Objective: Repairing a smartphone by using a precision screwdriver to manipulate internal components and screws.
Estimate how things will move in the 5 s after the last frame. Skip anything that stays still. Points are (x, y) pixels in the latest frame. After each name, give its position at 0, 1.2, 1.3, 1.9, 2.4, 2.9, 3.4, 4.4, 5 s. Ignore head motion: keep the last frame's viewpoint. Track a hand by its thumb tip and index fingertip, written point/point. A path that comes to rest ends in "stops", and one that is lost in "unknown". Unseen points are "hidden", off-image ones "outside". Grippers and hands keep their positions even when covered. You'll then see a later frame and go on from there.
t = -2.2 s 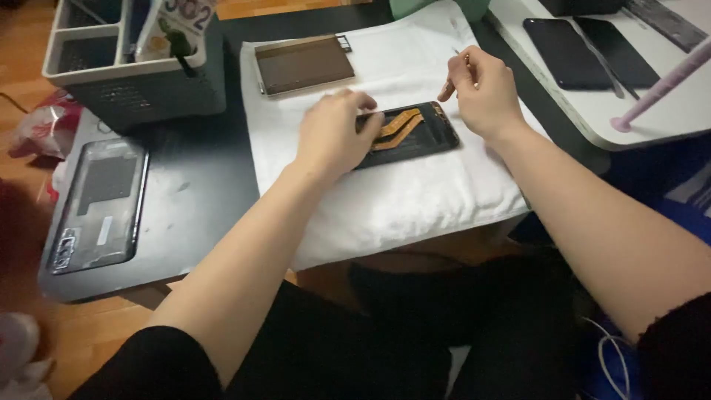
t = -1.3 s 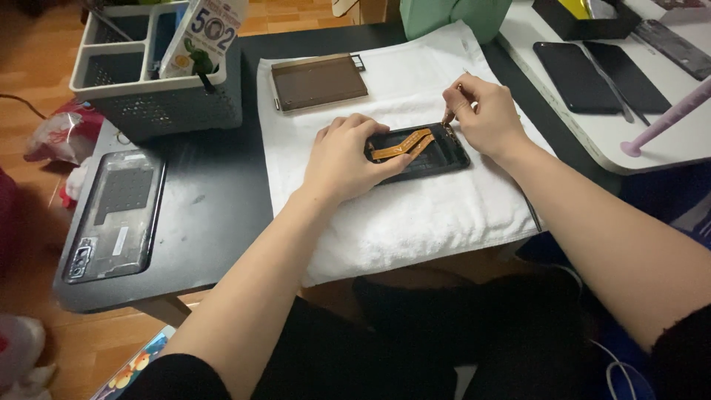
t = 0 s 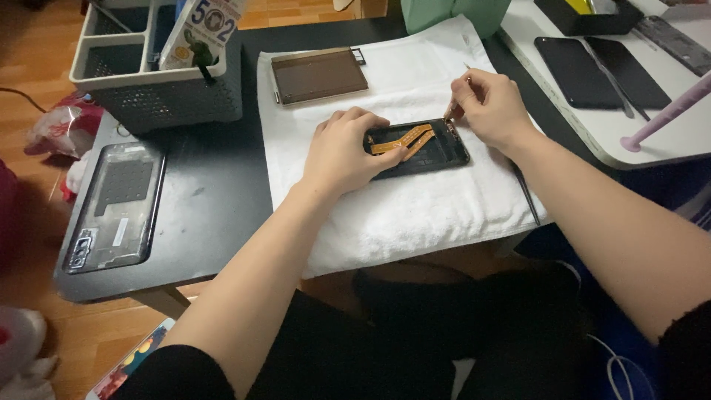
slim rose-gold precision screwdriver: (457, 97) (457, 97) (456, 100) (450, 102) (451, 105) (455, 106) (452, 108) (450, 107) (452, 112)
right hand: (452, 82)/(454, 106) (444, 99)/(455, 107) (448, 102)/(458, 104) (432, 100)/(467, 112) (450, 100)/(454, 107) (459, 109)/(467, 109) (443, 104)/(479, 115) (477, 108)/(457, 111) (435, 112)/(468, 122)

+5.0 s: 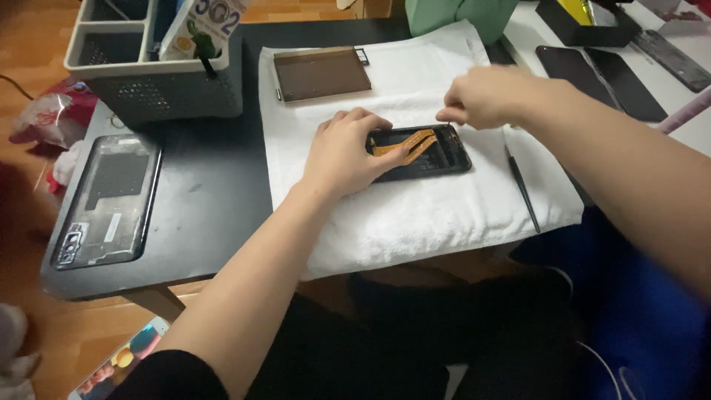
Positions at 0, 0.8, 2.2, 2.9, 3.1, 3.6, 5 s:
slim rose-gold precision screwdriver: (454, 116) (457, 127) (453, 118) (454, 129) (454, 128) (472, 114) (470, 128)
left hand: (405, 148)/(389, 130) (412, 151)/(388, 130) (412, 149)/(388, 130) (405, 146)/(392, 132) (404, 145)/(392, 130) (300, 91)/(308, 82) (408, 151)/(411, 156)
right hand: (438, 115)/(470, 126) (456, 125)/(456, 124) (479, 122)/(466, 114) (459, 124)/(450, 119) (461, 127)/(453, 120) (476, 116)/(473, 109) (477, 105)/(461, 129)

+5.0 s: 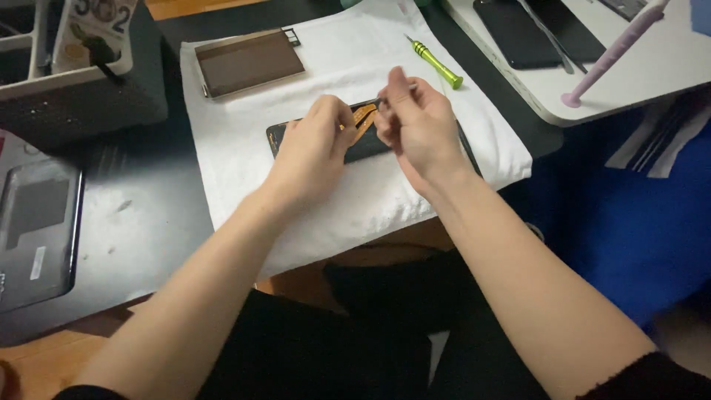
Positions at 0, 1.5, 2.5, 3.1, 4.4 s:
slim rose-gold precision screwdriver: (393, 96) (363, 99) (362, 104) (364, 107) (410, 85)
left hand: (342, 130)/(344, 134) (336, 124)/(336, 122) (334, 126)/(338, 122) (342, 128)/(341, 124) (331, 128)/(315, 116)
right hand: (394, 69)/(386, 97) (349, 81)/(351, 103) (340, 88)/(343, 110) (348, 86)/(352, 113) (390, 75)/(401, 94)

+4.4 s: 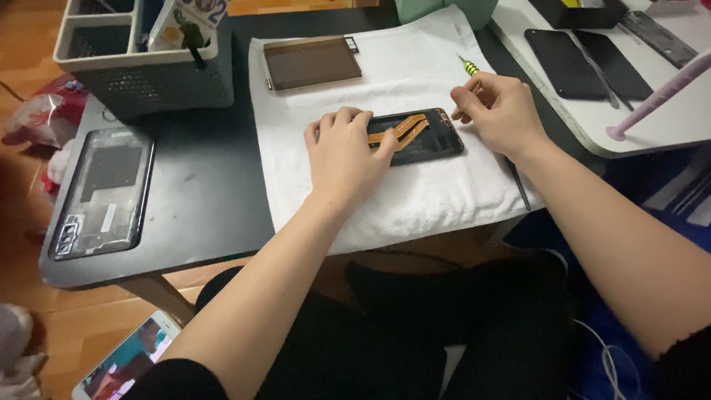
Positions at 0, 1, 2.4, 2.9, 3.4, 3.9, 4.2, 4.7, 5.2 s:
slim rose-gold precision screwdriver: (469, 101) (457, 106) (455, 110) (452, 112) (453, 112) (453, 111) (448, 114) (450, 115) (451, 119)
left hand: (389, 131)/(372, 119) (375, 115)/(382, 131) (420, 165)/(376, 117) (417, 164)/(374, 115) (416, 164)/(375, 115) (417, 162)/(374, 115) (415, 163)/(374, 116) (417, 161)/(377, 117) (417, 162)/(380, 116)
right hand: (451, 89)/(458, 108) (431, 103)/(471, 119) (450, 113)/(460, 113) (447, 108)/(465, 113) (461, 112)/(462, 114) (454, 109)/(458, 108) (437, 113)/(460, 111) (449, 113)/(470, 117) (443, 119)/(466, 102)

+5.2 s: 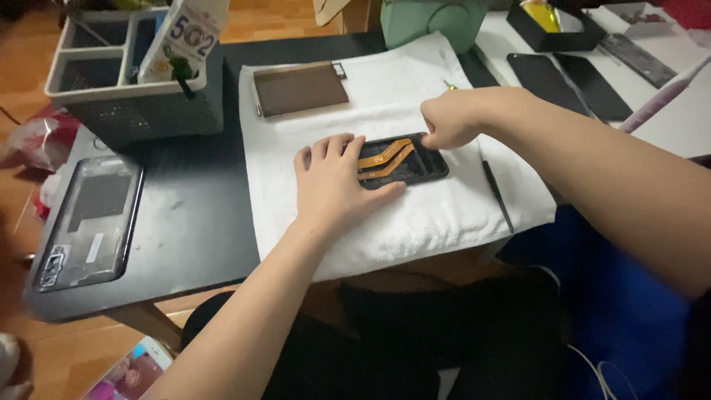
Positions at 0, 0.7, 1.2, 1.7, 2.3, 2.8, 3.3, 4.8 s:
slim rose-gold precision screwdriver: (434, 142) hidden hidden (428, 137) hidden hidden hidden (446, 184)
left hand: (401, 186)/(365, 142) (402, 185)/(364, 141) (402, 185)/(362, 141) (403, 185)/(363, 142) (402, 183)/(364, 141) (403, 182)/(365, 139) (404, 185)/(363, 141) (267, 108)/(275, 99)
right hand: (427, 143)/(448, 127) (419, 138)/(449, 139) (426, 137)/(436, 130) (426, 145)/(436, 140) (425, 142)/(441, 137) (423, 139)/(444, 138) (421, 138)/(448, 141) (422, 183)/(432, 183)

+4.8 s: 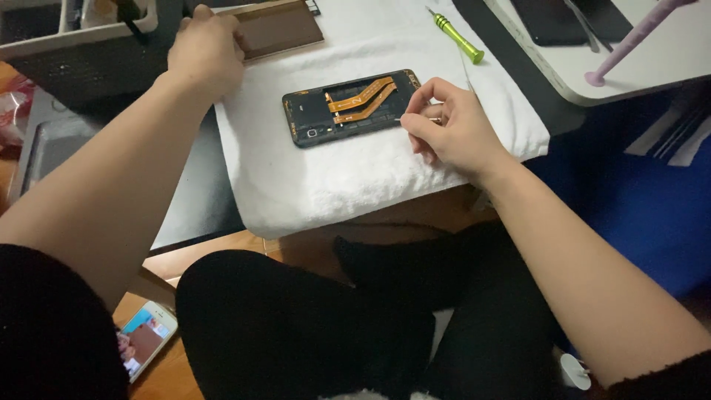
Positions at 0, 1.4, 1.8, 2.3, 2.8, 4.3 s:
slim rose-gold precision screwdriver: (428, 118) (432, 83) (441, 77) (438, 84) (433, 90) (431, 73)
left hand: (234, 54)/(242, 43) (322, 60)/(321, 60) (413, 91)/(407, 80) (408, 98)/(399, 89) (410, 108)/(398, 96) (396, 101)/(376, 73)
right hand: (403, 120)/(413, 118) (417, 83)/(418, 87) (444, 56)/(430, 76) (437, 61)/(426, 86) (427, 67)/(423, 95) (416, 58)/(423, 80)

